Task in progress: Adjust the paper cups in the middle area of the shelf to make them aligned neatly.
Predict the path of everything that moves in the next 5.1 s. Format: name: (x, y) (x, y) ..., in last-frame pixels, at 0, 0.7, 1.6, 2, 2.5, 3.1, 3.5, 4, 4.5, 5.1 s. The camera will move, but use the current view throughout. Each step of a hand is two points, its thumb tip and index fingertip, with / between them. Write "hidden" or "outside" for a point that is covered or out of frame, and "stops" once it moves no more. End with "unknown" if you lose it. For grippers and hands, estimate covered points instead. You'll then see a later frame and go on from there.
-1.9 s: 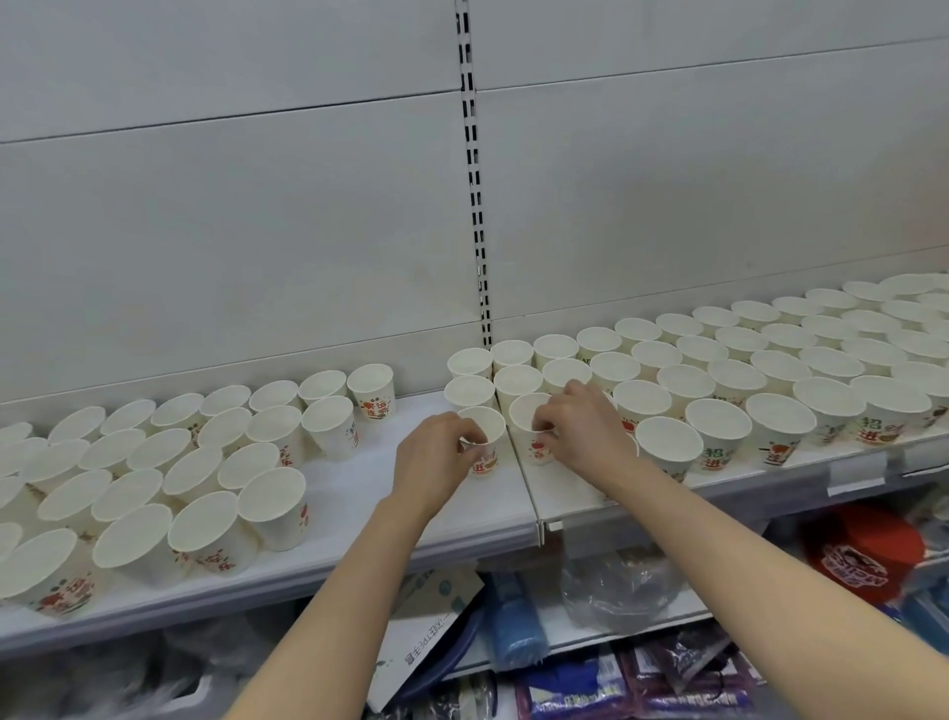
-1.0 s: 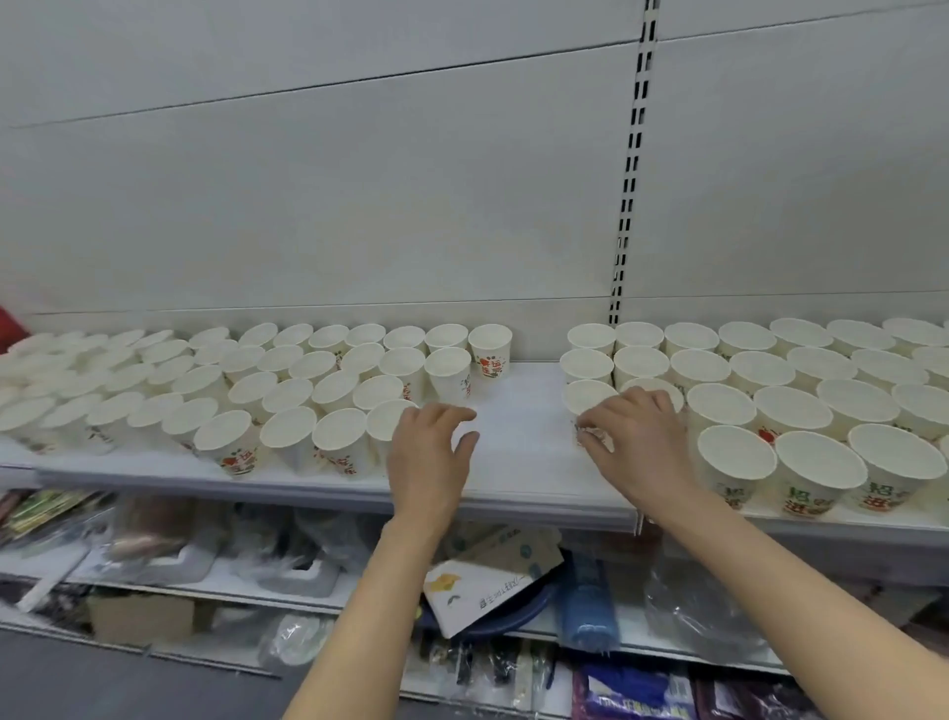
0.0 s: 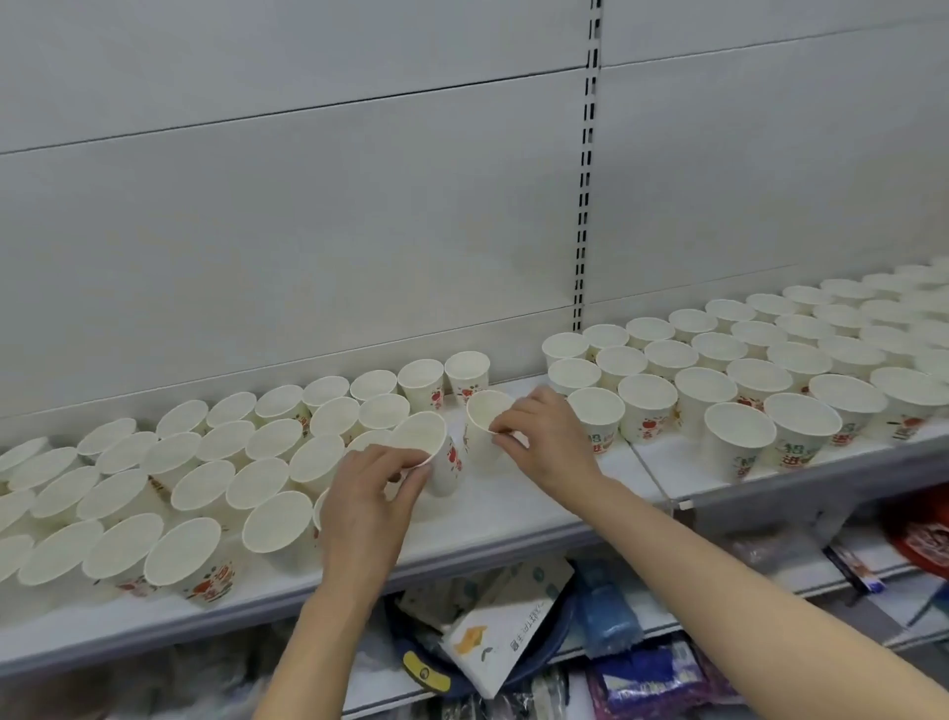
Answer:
white paper cup with red print: (429, 451) (632, 459) (630, 459) (629, 456) (634, 458) (624, 452) stops
white paper cup with red print: (488, 423) (687, 449) (680, 452) (681, 448) stops
white paper cup with red print: (423, 383) (423, 383) (423, 383) (423, 383) (423, 383) (423, 383) (430, 384) (478, 376) (464, 367) (464, 367)
white paper cup with red print: (467, 374) (467, 374) (467, 374) (467, 374) (467, 374) (467, 374) (468, 377) (510, 367) (513, 362) (516, 356)
left hand: (427, 468)/(428, 462) (645, 460)/(640, 452) (649, 463)/(641, 455) (643, 460)/(639, 457) (640, 459)/(626, 442) (474, 392)/(469, 383) (425, 388)/(429, 383) (469, 372)/(471, 373) (398, 365)/(404, 367) (358, 418)/(344, 425)
right hand: (495, 437)/(500, 435) (692, 455)/(691, 449) (692, 459)/(681, 437) (699, 448)/(689, 444) (688, 445)/(689, 436) (554, 379)/(555, 381) (488, 377)/(476, 369) (528, 361)/(523, 367) (486, 362)/(482, 364) (414, 424)/(412, 419)

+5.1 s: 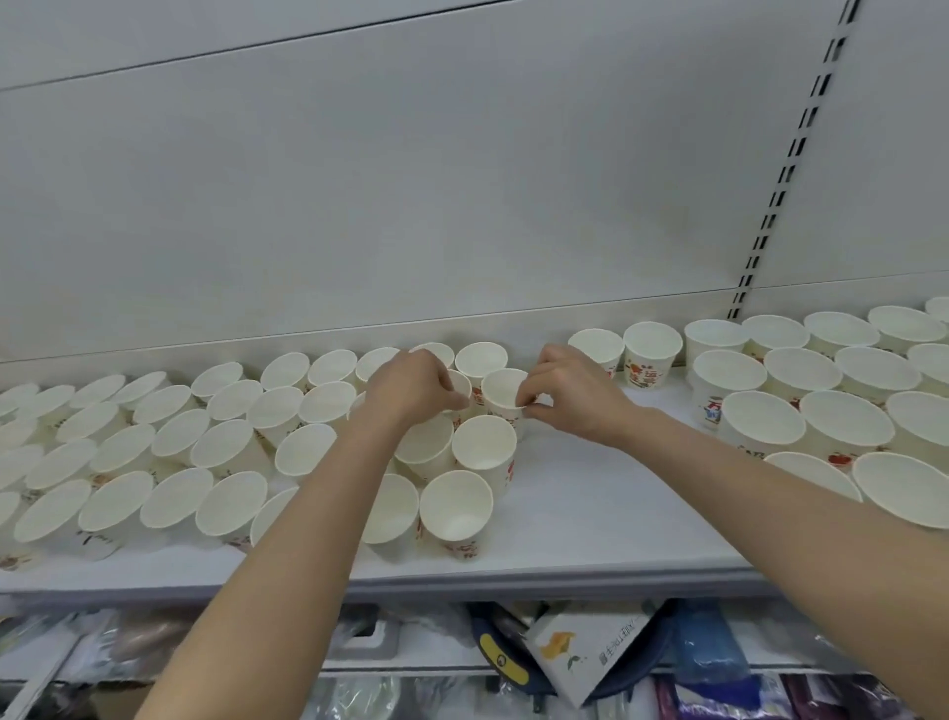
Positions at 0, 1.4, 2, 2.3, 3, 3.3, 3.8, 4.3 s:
white paper cup with red print: (454, 392) (608, 405) (604, 395) (584, 390) stops
white paper cup with red print: (504, 393) (677, 403) (677, 399) (675, 396) stops
white paper cup with red print: (457, 512) (457, 512) (457, 512) (454, 507) (447, 492) (546, 484) (604, 471) (613, 453)
white paper cup with red print: (485, 450) (485, 450) (485, 450) (485, 450) (489, 450) (617, 454) (680, 462) (693, 459)
left hand: (463, 398)/(447, 403) (606, 412)/(609, 405) (620, 407)/(616, 390) (544, 442)/(541, 426) (443, 517)/(438, 510) (550, 496)/(545, 489) (606, 485)/(603, 469) (616, 418)/(601, 391)
right hand: (526, 412)/(524, 407) (680, 401)/(680, 405) (671, 396)/(670, 383) (619, 422)/(622, 416) (502, 473)/(501, 465) (614, 483)/(622, 480) (700, 479)/(692, 469) (692, 423)/(690, 412)

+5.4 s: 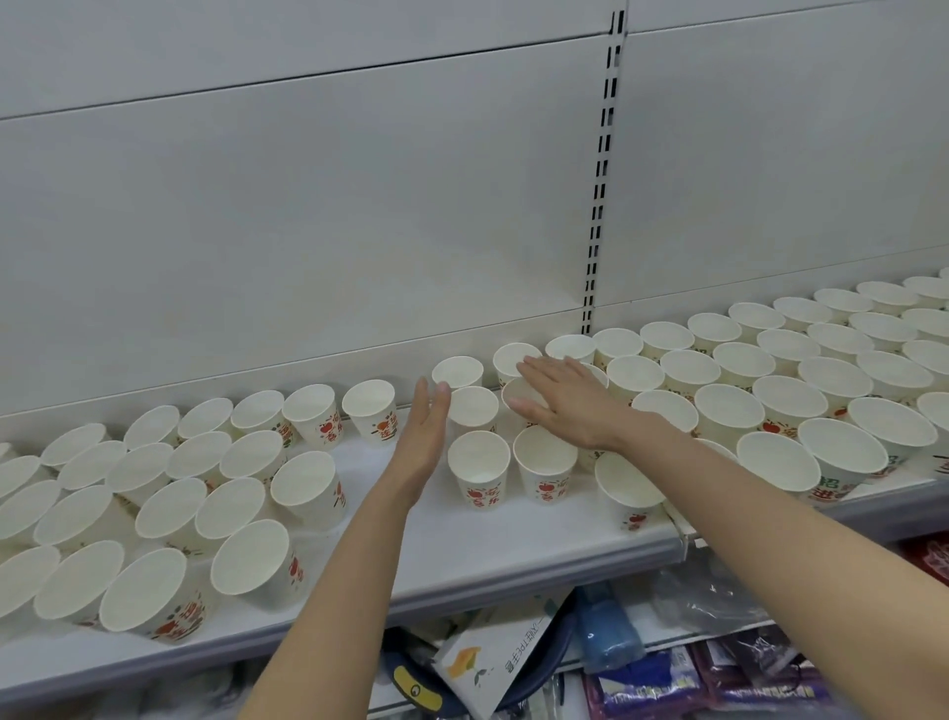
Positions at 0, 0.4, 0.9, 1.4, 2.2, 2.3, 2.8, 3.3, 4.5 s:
white paper cup with red print: (480, 468) (485, 464) (492, 460) (492, 460) (492, 460) (492, 460) (492, 460) (492, 460) (485, 449)
white paper cup with red print: (257, 563) (257, 563) (257, 563) (268, 563) (360, 529) (396, 528) (490, 520) (498, 512) (500, 511)
white paper cup with red print: (308, 488) (308, 488) (308, 488) (308, 488) (435, 522) (491, 520) (562, 515) (561, 507) (567, 502)
left hand: (452, 374)/(432, 372) (510, 490)/(467, 435) (427, 530)/(422, 511) (270, 575)/(265, 569) (332, 538)/(325, 553) (377, 536)/(366, 548) (491, 551)/(474, 544) (509, 558)/(496, 526) (453, 450)/(451, 460)
right hand: (513, 400)/(520, 362) (548, 491)/(534, 438) (538, 486)/(536, 481) (373, 507)/(367, 499) (446, 527)/(443, 526) (496, 532)/(496, 530) (558, 539)/(563, 534) (567, 553)/(568, 508) (534, 432)/(553, 453)

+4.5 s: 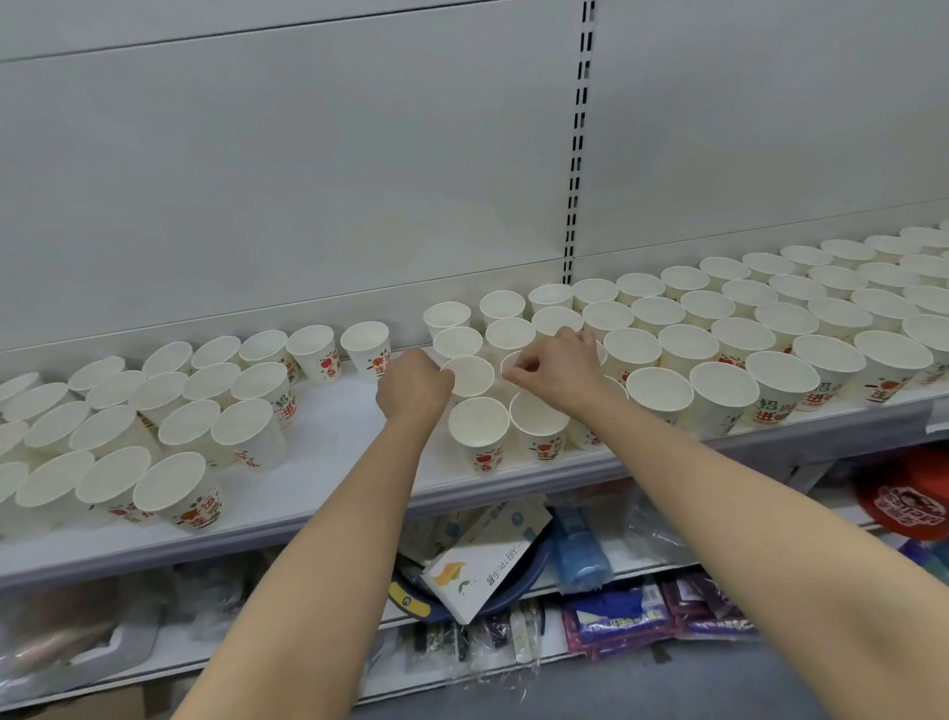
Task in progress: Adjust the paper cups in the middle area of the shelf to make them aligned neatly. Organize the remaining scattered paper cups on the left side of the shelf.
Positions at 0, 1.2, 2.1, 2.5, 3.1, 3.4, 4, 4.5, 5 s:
white paper cup with red print: (480, 432) (538, 421) (537, 419) (475, 428) stops
white paper cup with red print: (540, 423) (590, 406) (590, 409) (572, 412) (545, 417) stops
white paper cup with red print: (314, 352) (314, 352) (314, 352) (314, 352) (322, 352) (348, 351) (349, 336) stops
white paper cup with red print: (366, 347) (366, 347) (366, 347) (366, 347) (368, 347) (387, 338) (396, 336) stops
white paper cup with red print: (248, 432) (248, 432) (248, 432) (248, 432) hidden hidden hidden (250, 431) (351, 378)
left hand: (440, 379)/(438, 388) (545, 435)/(534, 379) (539, 431)/(532, 385) (403, 412)/(396, 388) (327, 357)/(318, 358) (340, 352)/(342, 349) (319, 341)/(318, 329) (228, 403)/(230, 398) (266, 390)/(254, 395)
right hand: (512, 362)/(528, 381) (584, 435)/(573, 394) (600, 412)/(589, 402) (496, 402)/(500, 396) (396, 344)/(379, 334) (404, 341)/(400, 339) (395, 340)/(395, 332) (276, 440)/(262, 422) (367, 388)/(364, 382)

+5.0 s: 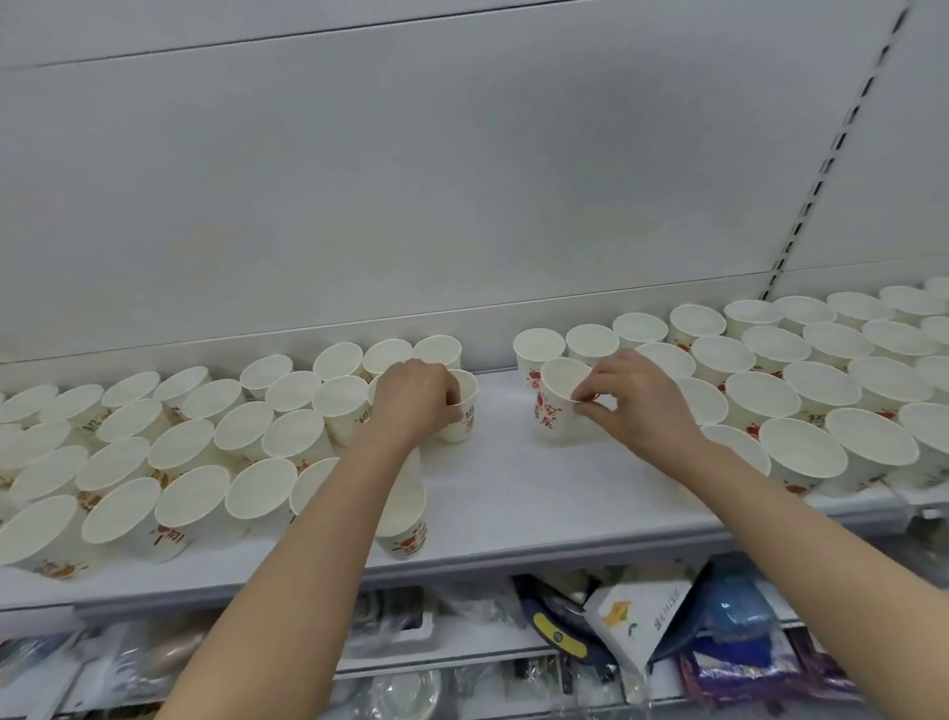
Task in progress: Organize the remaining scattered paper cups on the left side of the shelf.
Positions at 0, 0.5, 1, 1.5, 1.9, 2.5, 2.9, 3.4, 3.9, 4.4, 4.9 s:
white paper cup with red print: (457, 404) (544, 391) (552, 393) (542, 381) stops
white paper cup with red print: (560, 396) (598, 392) (606, 390) (613, 377) stops
white paper cup with red print: (400, 518) (400, 518) (400, 518) (407, 514) (394, 504) (479, 474) (552, 454) (554, 449) (553, 437) (555, 427) (555, 427)
white paper cup with red print: (390, 439) (390, 439) (390, 439) (390, 439) (387, 436) (563, 444) (624, 444) (617, 437) (614, 432) (615, 417) (621, 421)
left hand: (457, 403)/(447, 407) (538, 396)/(535, 393) (555, 394)/(553, 388) (425, 508)/(411, 482) (389, 538)/(383, 530) (467, 473)/(469, 474) (561, 460)/(556, 443) (562, 454)/(556, 441) (560, 445)/(552, 433) (554, 452)/(535, 414) (271, 508)/(217, 471)
right hand: (579, 410)/(580, 403) (631, 392)/(621, 396) (617, 392)/(622, 397) (536, 433)/(536, 425) (416, 456)/(403, 439) (577, 454)/(577, 451) (641, 457)/(639, 451) (635, 460)/(638, 460) (617, 450)/(630, 447) (605, 430)/(610, 419) (410, 513)/(417, 473)

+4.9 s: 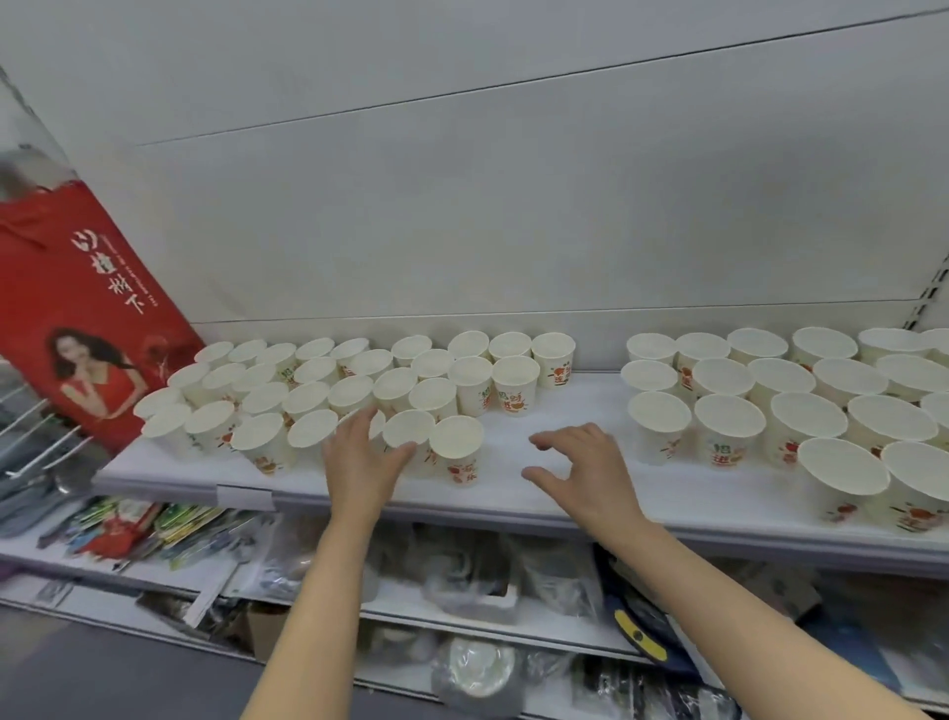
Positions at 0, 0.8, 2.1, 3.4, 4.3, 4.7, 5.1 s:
white paper cup with red print: (411, 438) (466, 425) (655, 460) (665, 472) stops
white paper cup with red print: (458, 448) (525, 447) (738, 478) (764, 456) (764, 456) hidden hidden
white paper cup with red print: (516, 383) (516, 383) (516, 383) (516, 383) (521, 384) (520, 393) (558, 388)
white paper cup with red print: (553, 358) (553, 358) (553, 358) (553, 358) (553, 358) (556, 356) (593, 358)
left hand: (414, 443)/(379, 409) (469, 436)/(459, 385) (678, 483)/(670, 453) (638, 389)/(619, 390) (518, 394)/(517, 382) (508, 391)/(510, 390) (549, 390)/(549, 388)
right hand: (522, 464)/(530, 435) (499, 459)/(541, 415) (698, 486)/(757, 436) (705, 454)/(711, 405) (591, 378)/(585, 365) (574, 359)/(567, 361) (608, 371)/(597, 360)

